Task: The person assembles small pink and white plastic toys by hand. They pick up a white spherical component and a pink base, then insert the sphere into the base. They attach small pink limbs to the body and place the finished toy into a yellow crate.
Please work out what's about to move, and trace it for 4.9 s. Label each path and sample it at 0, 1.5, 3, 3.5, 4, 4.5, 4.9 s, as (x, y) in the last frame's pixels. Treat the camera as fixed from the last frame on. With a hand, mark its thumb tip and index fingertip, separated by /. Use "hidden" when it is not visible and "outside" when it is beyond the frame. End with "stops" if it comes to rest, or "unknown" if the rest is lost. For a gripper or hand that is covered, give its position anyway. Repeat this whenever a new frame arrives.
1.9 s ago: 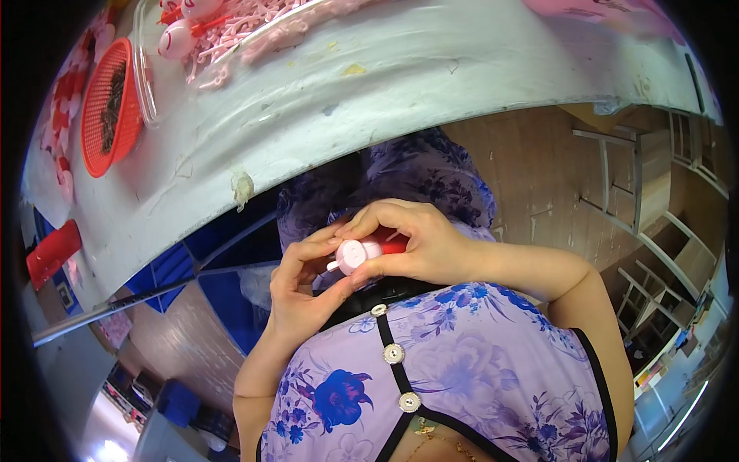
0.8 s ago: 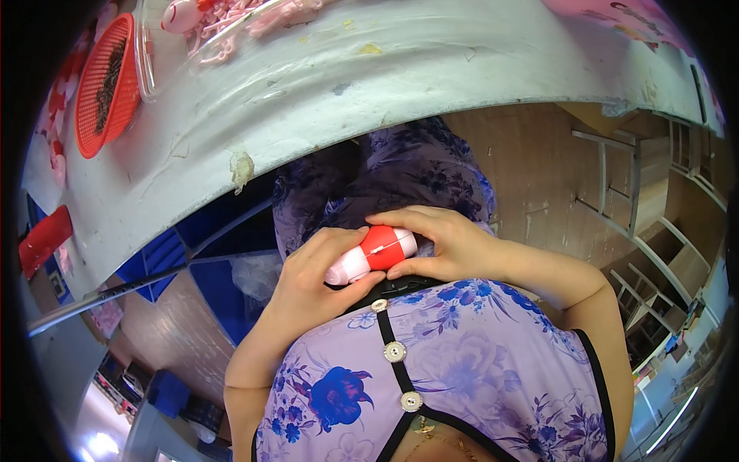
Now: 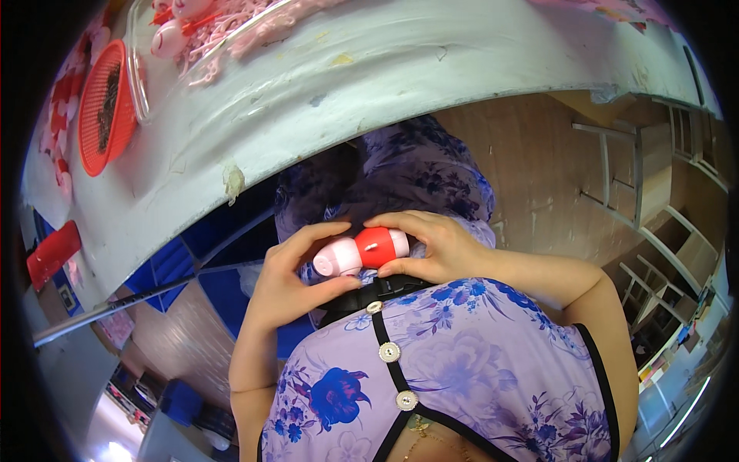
assembled pink and red pig toy: (360, 252) (259, 28) hidden hidden hidden hidden hidden
left hand: (353, 276)/(345, 231) (318, 128)/(260, 52) (210, 124)/(188, 83) unknown
right hand: (384, 276)/(373, 224) (338, 79)/outside unknown

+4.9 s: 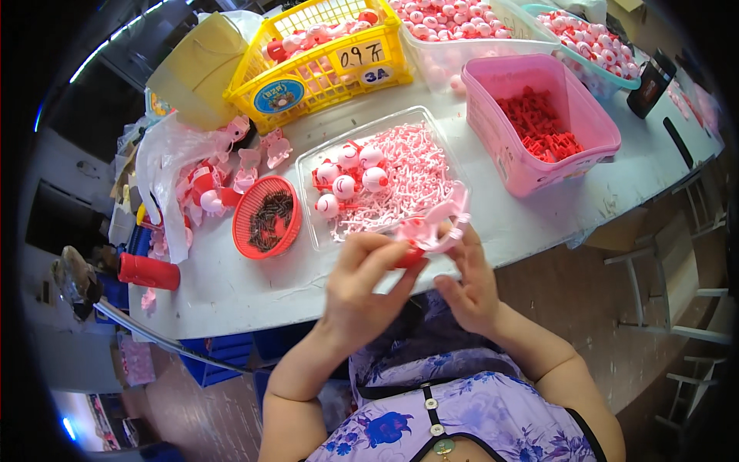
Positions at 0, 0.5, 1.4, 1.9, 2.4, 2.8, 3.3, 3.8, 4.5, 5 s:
pink and red pig toy half shell: (430, 231) (455, 218) (454, 221) (447, 224) (446, 225) (445, 226) (444, 227) stops
small red plastic lever: hidden hidden hidden hidden hidden (323, 170) (333, 170) (422, 220) (443, 239) (442, 241)
left hand: (414, 266)/(404, 247) (377, 208)/(380, 180) (376, 181)/(375, 159) (314, 177)/(309, 167) (319, 179)/(315, 166) (315, 184)/(320, 172) (329, 180)/(330, 165) (405, 220)/(409, 205) (426, 249)/(430, 236) (428, 254)/(437, 238)
right hand: (432, 279)/(452, 211) (466, 231)/(440, 208) (475, 229)/(440, 221) (471, 229)/(431, 228) (471, 230)/(426, 226) unknown

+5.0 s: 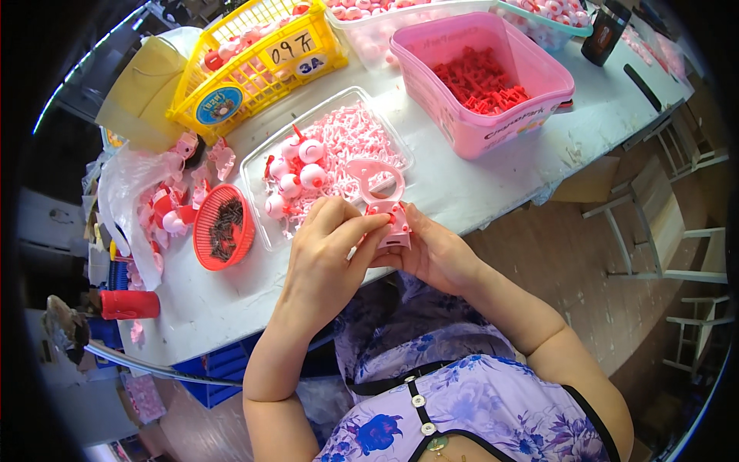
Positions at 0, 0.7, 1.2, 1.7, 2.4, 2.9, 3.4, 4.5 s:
pink and red pig toy half shell: (383, 208) (389, 212) (395, 209) (399, 207) (413, 198) (412, 198) (409, 200) (369, 260)
small red plastic lever: (390, 219) (391, 225) (398, 222) (400, 219) (414, 208) (413, 208) (410, 208) (373, 272)
pale pink face ball with red stem: (313, 177) (311, 177) (285, 160) (243, 264) (271, 348) (267, 349) (263, 344) (269, 314)
left hand: (377, 236)/(384, 218) (313, 192)/(318, 169) (290, 175)/(283, 145) (254, 276)/(226, 244) (279, 352)/(261, 342) (278, 348)/(257, 337) (258, 348)/(252, 334) (289, 325)/(250, 304)
right hand: (412, 201)/(370, 213) (415, 206)/(372, 221) (425, 200)/(376, 219) (432, 195)/(382, 218) (436, 188)/(393, 187) (436, 189)/(390, 187) (433, 190)/(387, 191) (389, 245)/(352, 260)

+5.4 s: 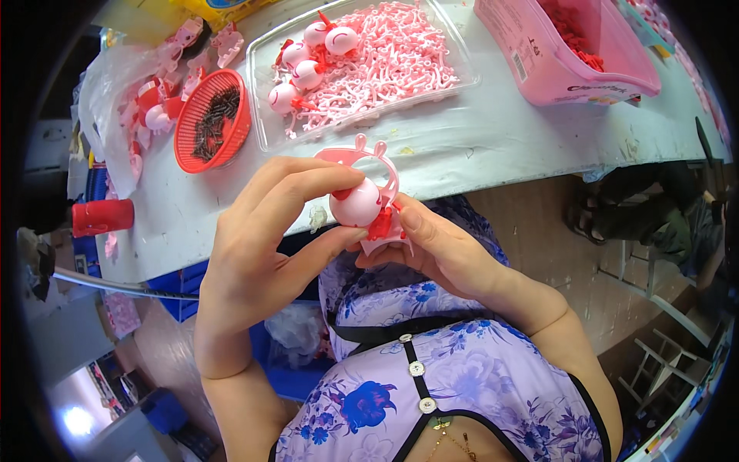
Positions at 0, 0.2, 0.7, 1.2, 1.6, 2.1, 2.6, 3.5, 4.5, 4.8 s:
pink and red pig toy half shell: (379, 213) (383, 209) (380, 207) (382, 203) (383, 208) (389, 192) (399, 183) (440, 160) (428, 157) (424, 163)
small red plastic lever: (385, 223) (386, 220) (384, 218) (388, 215) (385, 223) (391, 203) (409, 193) (440, 176) (428, 172) (425, 177)
pale pink face ball with red stem: (356, 202) (361, 195) (357, 187) (364, 186) (374, 178) (384, 156) (393, 153) (443, 128) (433, 124) (425, 127)
left hand: (350, 235)/(347, 174) (366, 224)/(348, 156) (357, 219)/(338, 163) (369, 217)/(350, 162) (367, 206)/(359, 161) (370, 184)/(364, 145) (389, 214)/(394, 195) (355, 75)/(352, 63) (371, 160)/(393, 140) (357, 183)/(394, 144)
right hand: (409, 200)/(356, 196) (413, 198)/(359, 194) (415, 194)/(359, 190) (415, 188)/(364, 181) (421, 195)/(359, 195) (423, 172)/(365, 193) (434, 173)/(371, 188) (476, 157)/(419, 165) (465, 152)/(405, 158) (461, 154)/(401, 161)

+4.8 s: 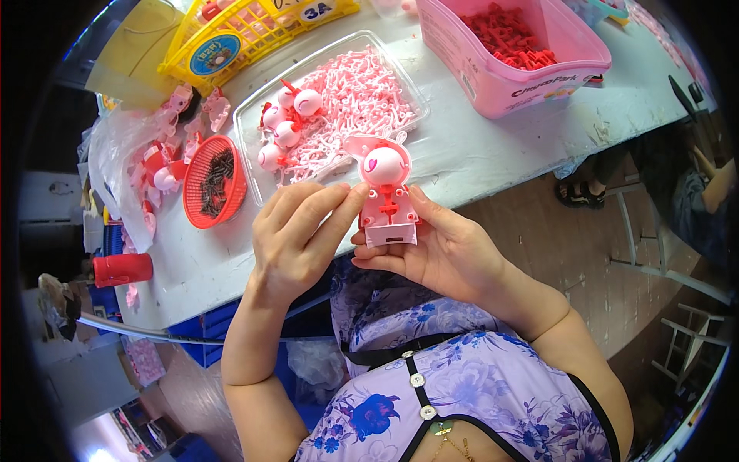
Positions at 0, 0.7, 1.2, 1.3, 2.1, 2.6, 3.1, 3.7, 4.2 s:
pink and red pig toy half shell: (387, 198) (377, 188) (402, 161) (400, 166) (392, 175) (388, 180) (383, 180) (371, 187) (362, 191)
small red plastic lever: (389, 209) (380, 200) (404, 174) (402, 179) (395, 188) (390, 194) (386, 193) hidden hidden
pale pink face ball with red stem: (382, 166) (371, 157) (400, 130) (399, 136) (390, 147) (385, 154) (380, 152) (365, 155) (355, 161)
small pink toy arm: (364, 191) (354, 185) (370, 161) (368, 167) (362, 179) (359, 185) (353, 184) (335, 192) hidden
small pink toy arm: hidden hidden hidden hidden hidden (317, 122) (318, 125) (387, 180) (390, 187)
left hand: (336, 223)/(357, 187) (338, 219)/(349, 184) (295, 147)/(301, 129) (320, 148)/(325, 133) (345, 150)/(328, 142) (324, 136)/(321, 131) (313, 130)/(311, 122) (362, 195)/(365, 172) (366, 205)/(368, 179)
right hand: (417, 184)/(368, 199) (411, 170)/(355, 188) (435, 152)/(385, 165) (434, 159)/(384, 170) unknown

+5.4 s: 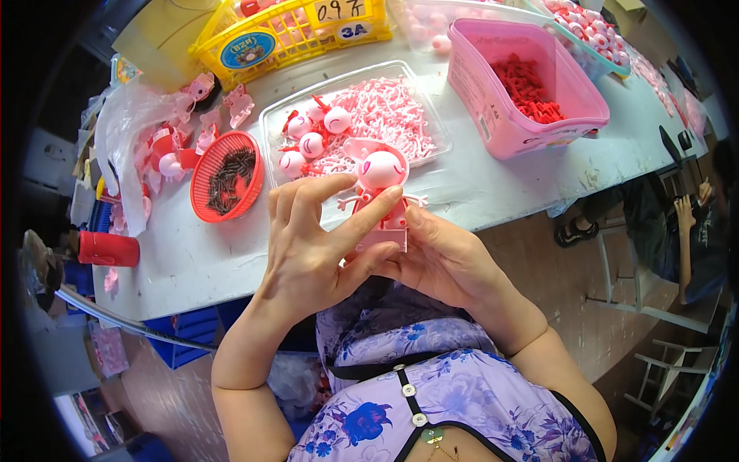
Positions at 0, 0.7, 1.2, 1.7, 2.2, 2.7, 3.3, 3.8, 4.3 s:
pink and red pig toy half shell: (380, 203) (377, 211) (387, 202) (399, 200) hidden hidden (403, 200) (389, 203) (375, 206)
small red plastic lever: hidden (377, 223) (386, 216) (398, 212) hidden hidden (402, 213) (389, 216) (375, 218)
pale pink face ball with red stem: (380, 170) (378, 181) (388, 172) (402, 170) hidden hidden (405, 171) (390, 173) (376, 176)
small pink toy arm: (349, 201) (354, 205) (354, 199) (367, 196) hidden hidden (370, 198) (357, 201) (344, 204)
small pink toy arm: (416, 199) (412, 211) (420, 204) (432, 200) hidden hidden (436, 201) (422, 203) (409, 205)
small dark metal spring: hidden hidden hidden hidden hidden hidden hidden (223, 167) (295, 198)
left hand: (383, 244)/(390, 193) (349, 214)/(348, 201) (289, 184)/(298, 162) (227, 179)/(227, 175) (217, 176)/(216, 169) (218, 177)/(216, 173) (226, 184)/(224, 182) (216, 172)/(219, 163) (278, 206)/(273, 189)
right hand: (416, 202)/(369, 196) (408, 212)/(355, 214) (419, 205)/(367, 207) (429, 201)/(380, 205) unknown

